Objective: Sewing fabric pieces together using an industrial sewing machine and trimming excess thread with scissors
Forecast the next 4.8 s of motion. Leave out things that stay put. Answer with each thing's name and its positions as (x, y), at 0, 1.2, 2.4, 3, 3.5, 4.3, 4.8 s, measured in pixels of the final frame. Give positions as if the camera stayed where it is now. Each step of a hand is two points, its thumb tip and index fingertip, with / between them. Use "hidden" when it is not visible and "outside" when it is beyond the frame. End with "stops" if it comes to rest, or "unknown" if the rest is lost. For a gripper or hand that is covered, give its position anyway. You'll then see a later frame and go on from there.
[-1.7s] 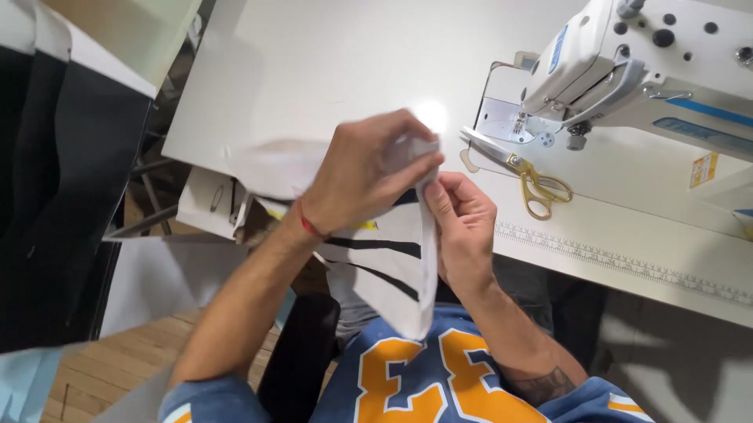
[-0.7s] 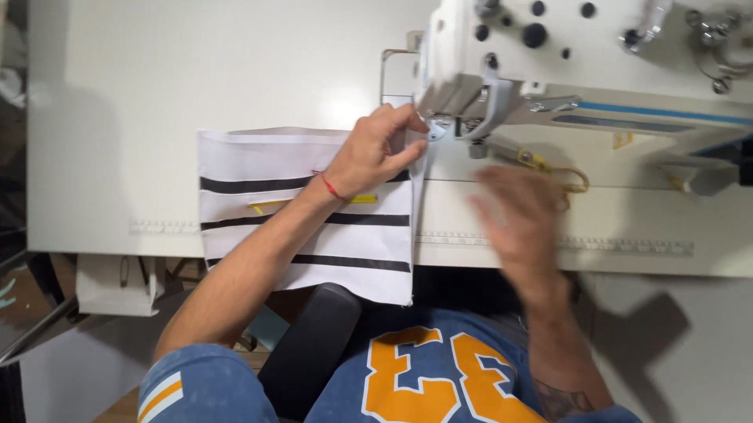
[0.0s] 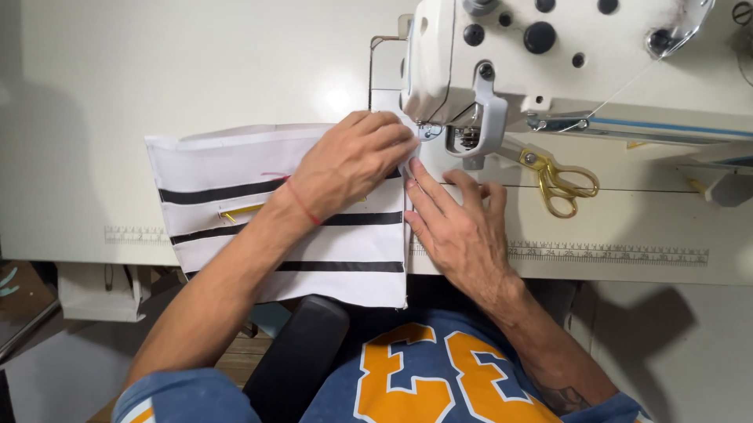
white fabric pouch with black stripes and yellow zipper: (288, 216) (291, 199) (292, 202) (294, 207) (295, 209) (295, 205) (294, 203)
left hand: (408, 155)/(411, 144) (402, 162)/(417, 136) (400, 209)/(413, 197) (393, 204)/(421, 186) (388, 211)/(419, 187) (387, 209)/(418, 181) (392, 207)/(422, 181)
right hand: (407, 211)/(411, 182) (412, 196)/(413, 169) (417, 227)/(411, 212) (419, 240)/(412, 218) (466, 236)/(471, 215) (655, 207)/(681, 183) (496, 218)/(503, 200)

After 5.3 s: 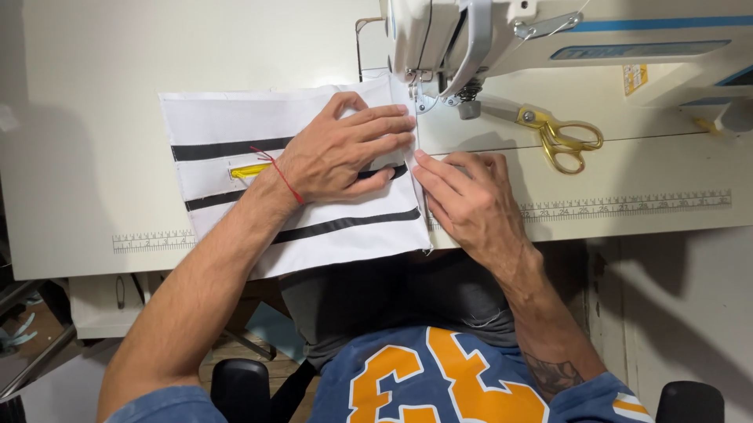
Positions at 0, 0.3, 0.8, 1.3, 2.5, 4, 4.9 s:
white fabric pouch with black stripes and yellow zipper: (296, 180) (295, 162) (290, 141) (290, 137) (281, 134) (284, 137) (289, 140)
left hand: (395, 171)/(419, 139) (394, 154)/(411, 127) (391, 139)/(407, 112) (410, 237)/(414, 175) (361, 176)/(359, 173) (385, 201)/(389, 201) (393, 182)/(414, 161)
right hand: (426, 187)/(413, 168) (423, 176)/(418, 157) (419, 168)/(410, 145) (425, 191)/(422, 170) (399, 168)/(386, 164) (401, 203)/(402, 212) (414, 210)/(412, 210)

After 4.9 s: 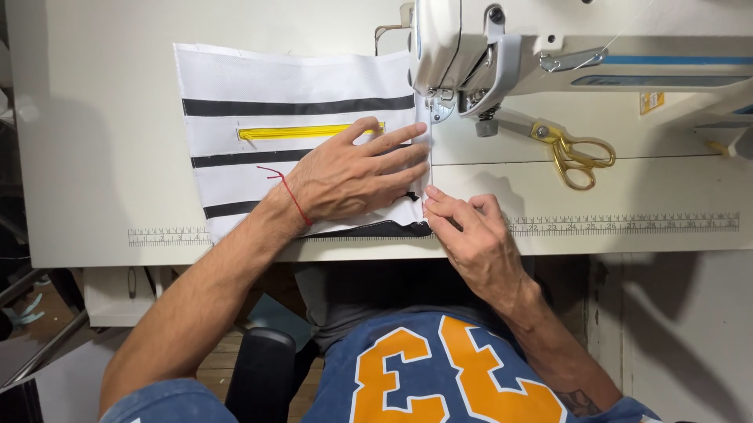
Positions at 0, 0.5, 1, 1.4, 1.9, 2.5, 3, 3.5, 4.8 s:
white fabric pouch with black stripes and yellow zipper: (306, 143) (303, 142) (305, 129) (306, 117) (304, 119) (306, 116) (306, 100) (306, 83) (310, 71)
left hand: (406, 188)/(429, 168) (400, 189)/(430, 165) (399, 178)/(432, 153) (398, 167)/(426, 136) (399, 168)/(421, 146) (405, 173)/(430, 145) (393, 155)/(426, 128) (392, 133)/(424, 115) (400, 172)/(420, 156)
right hand: (427, 217)/(424, 217) (436, 227)/(423, 211) (435, 220)/(424, 197) (432, 208)/(428, 183) (420, 217)/(428, 165) (417, 214)/(427, 170) (409, 211)/(428, 158) (405, 201)/(427, 140) (424, 175)/(422, 156)

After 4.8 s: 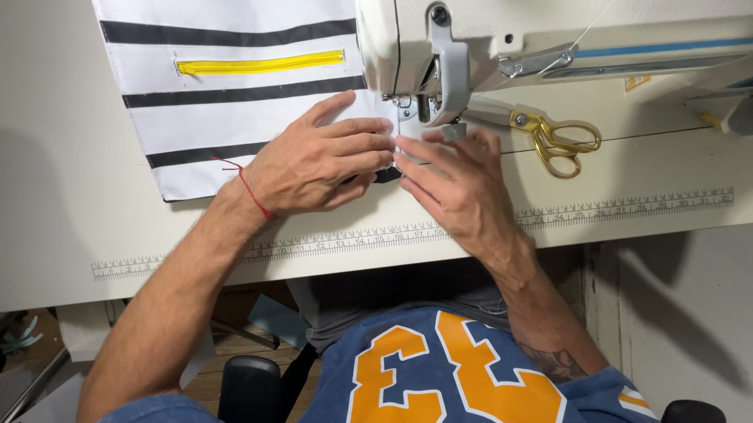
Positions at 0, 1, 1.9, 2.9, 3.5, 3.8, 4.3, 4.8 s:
white fabric pouch with black stripes and yellow zipper: (259, 78) (253, 78) (249, 53) (253, 48) (246, 37) (243, 31) (240, 27) (235, 25)
left hand: (371, 178)/(392, 158) (389, 169)/(394, 151) (387, 153)/(392, 143) (386, 160)/(396, 140) (386, 139)/(392, 119) (377, 122)/(394, 107) (376, 114)/(384, 105) (375, 106)/(365, 103)
right hand: (399, 177)/(394, 158) (402, 183)/(398, 156) (409, 168)/(404, 138) (410, 162)/(402, 136) (407, 144)/(400, 117) (402, 153)/(398, 111) (697, 150)/outside (680, 148)/(736, 119)

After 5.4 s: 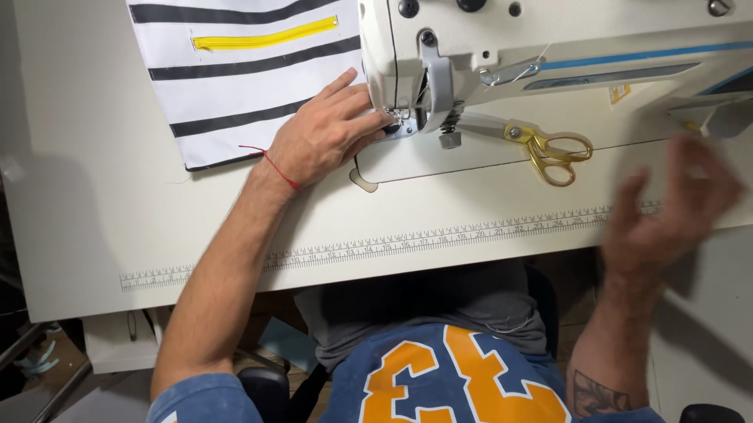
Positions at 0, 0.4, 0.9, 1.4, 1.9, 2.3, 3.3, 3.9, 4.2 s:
white fabric pouch with black stripes and yellow zipper: (264, 52) (259, 51) (199, 109) (170, 136) (165, 135) (20, 152) (138, 375) (204, 406) outside
gold-handled scissors: (531, 139) (528, 155) (412, 282) (366, 218) (365, 185) (423, 190) (417, 196) stops
left hand: (384, 130)/(387, 122) (380, 132)/(386, 124) (335, 164)/(336, 150) (304, 182)/(313, 161) (301, 175)/(306, 164) (18, 228)/(16, 197) (113, 360)/(68, 366) (163, 400)/(107, 352) (187, 385)/(176, 368)
right hand: (642, 168)/(672, 136) (556, 182)/(551, 153) (431, 298)/(408, 296) (378, 213)/(367, 277) (370, 200)/(365, 208) (447, 228)/(437, 174) (186, 295)/(169, 292) (192, 353)/(201, 336) (221, 363)/(232, 347)

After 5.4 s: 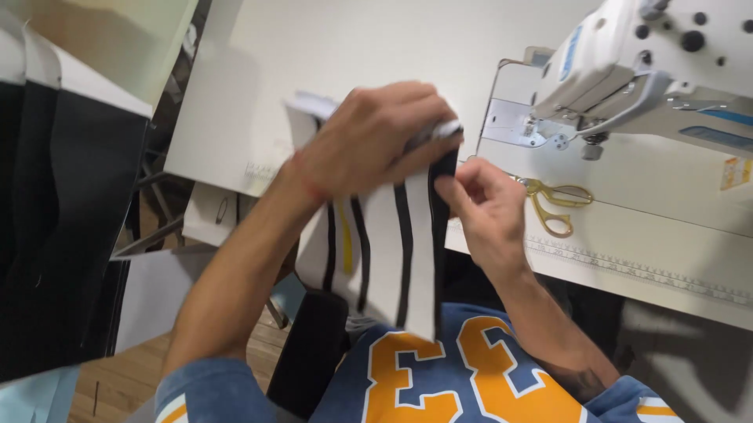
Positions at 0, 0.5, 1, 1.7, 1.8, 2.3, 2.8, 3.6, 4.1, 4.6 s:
white fabric pouch with black stripes and yellow zipper: (374, 223) (401, 205) (431, 203) (445, 210) (446, 213) (459, 217) (420, 200) (347, 168) (400, 180) (417, 212)
gold-handled scissors: (535, 189) (558, 186) (672, 192) stops
left hand: (455, 139)/(442, 139) (486, 122)/(482, 115) (525, 138)/(520, 126) (391, 188)/(382, 152) (398, 189)/(371, 131) (397, 178)/(408, 153) (354, 166)/(317, 128) (259, 162)/(279, 166) (274, 150)/(274, 137) (498, 193)/(515, 173)
right hand: (439, 179)/(449, 193) (521, 196)/(519, 186) (510, 186)/(530, 161) (538, 169)/(535, 170) (540, 174)/(535, 172) (562, 165)/(554, 162) (503, 150)/(497, 146) (445, 67)/(436, 59) (505, 102)/(503, 103) (505, 160)/(502, 150)

